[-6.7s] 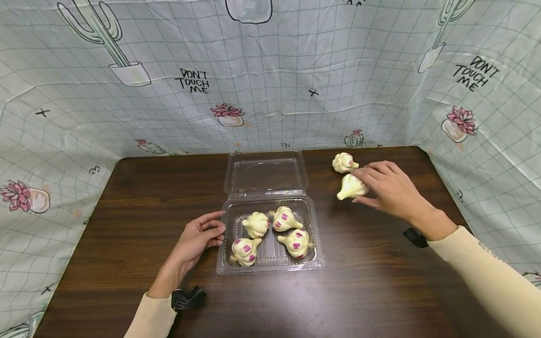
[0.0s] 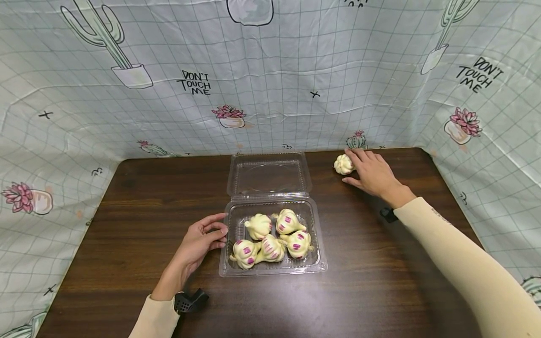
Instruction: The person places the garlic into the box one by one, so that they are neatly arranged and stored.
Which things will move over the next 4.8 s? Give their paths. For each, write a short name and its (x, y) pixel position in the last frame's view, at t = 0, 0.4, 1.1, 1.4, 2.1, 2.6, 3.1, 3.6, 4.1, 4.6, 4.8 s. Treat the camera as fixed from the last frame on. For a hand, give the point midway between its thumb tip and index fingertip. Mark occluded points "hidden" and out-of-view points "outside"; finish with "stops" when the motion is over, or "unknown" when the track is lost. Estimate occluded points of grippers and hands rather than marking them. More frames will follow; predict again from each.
white garlic bulb with purple marks: (344, 164) (344, 164) (344, 164) (341, 168) (332, 174) (316, 187) (292, 207) (272, 220) (252, 230) (241, 234) (240, 234)
right hand: (345, 164) (344, 163) (345, 163) (343, 167) (334, 174) (319, 186) (295, 206) (276, 218) (256, 227) (245, 231) (244, 230)

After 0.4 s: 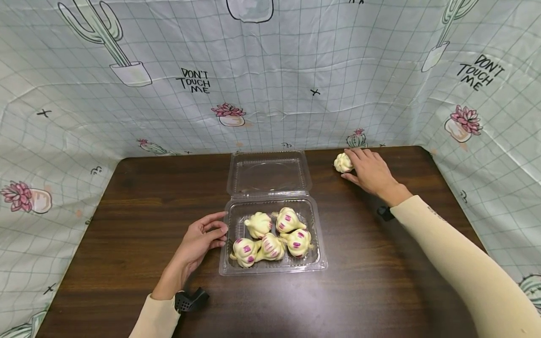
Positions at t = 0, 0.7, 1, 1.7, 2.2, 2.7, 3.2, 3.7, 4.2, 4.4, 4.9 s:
white garlic bulb with purple marks: (344, 162) (344, 162) (341, 166) (332, 173) (316, 185) (292, 205) (272, 219) (252, 229) (241, 232) (240, 232) (244, 229)
right hand: (345, 162) (345, 162) (343, 165) (335, 172) (319, 184) (295, 205) (276, 217) (256, 226) (245, 230) (244, 229) (248, 225)

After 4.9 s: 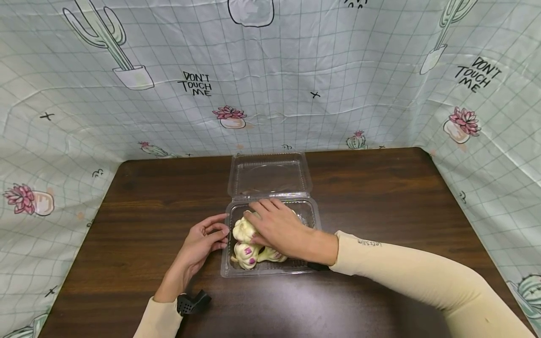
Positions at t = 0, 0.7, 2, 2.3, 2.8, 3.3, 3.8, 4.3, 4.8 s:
right hand: (250, 226) (249, 223) (293, 197) (311, 187) (321, 179) (318, 173) (313, 174) stops

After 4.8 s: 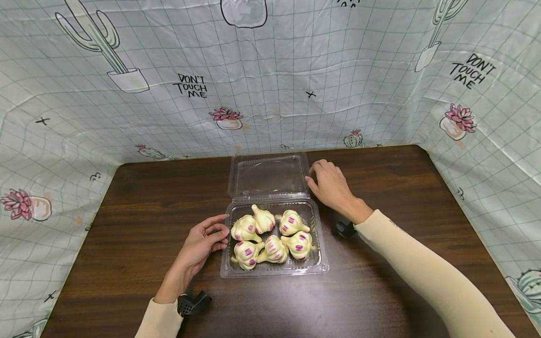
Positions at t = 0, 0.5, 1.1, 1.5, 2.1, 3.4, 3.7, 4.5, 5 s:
right hand: (310, 176) (311, 171) (312, 172) (313, 174) (315, 178) (326, 195) (325, 198) (324, 209) (326, 213)

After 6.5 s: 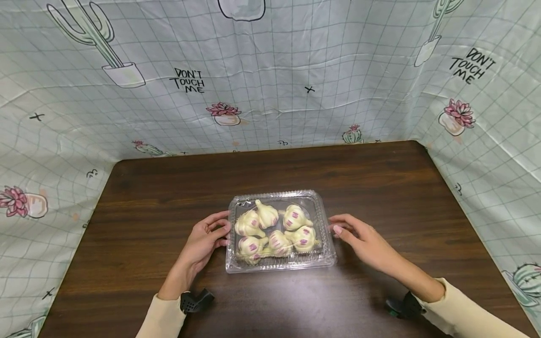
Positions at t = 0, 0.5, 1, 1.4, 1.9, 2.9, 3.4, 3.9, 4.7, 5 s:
white garlic bulb with purple marks: (279, 243) (279, 243) (279, 243) (282, 237) (283, 236) (283, 230) (284, 219) stops
white garlic bulb with purple marks: (249, 223) (249, 223) (249, 223) (251, 218) (252, 219) (253, 210) (256, 200) stops
clear plastic clamshell box: (279, 231) (282, 229) (281, 227) (282, 224) (282, 224) (283, 217) (284, 206) stops
left hand: (234, 219) (236, 217) (237, 215) (236, 214) (239, 235) (244, 253) (246, 239) stops
right hand: (332, 223) (335, 236) (331, 256) (330, 252) (331, 247) (330, 243) (329, 232) stops

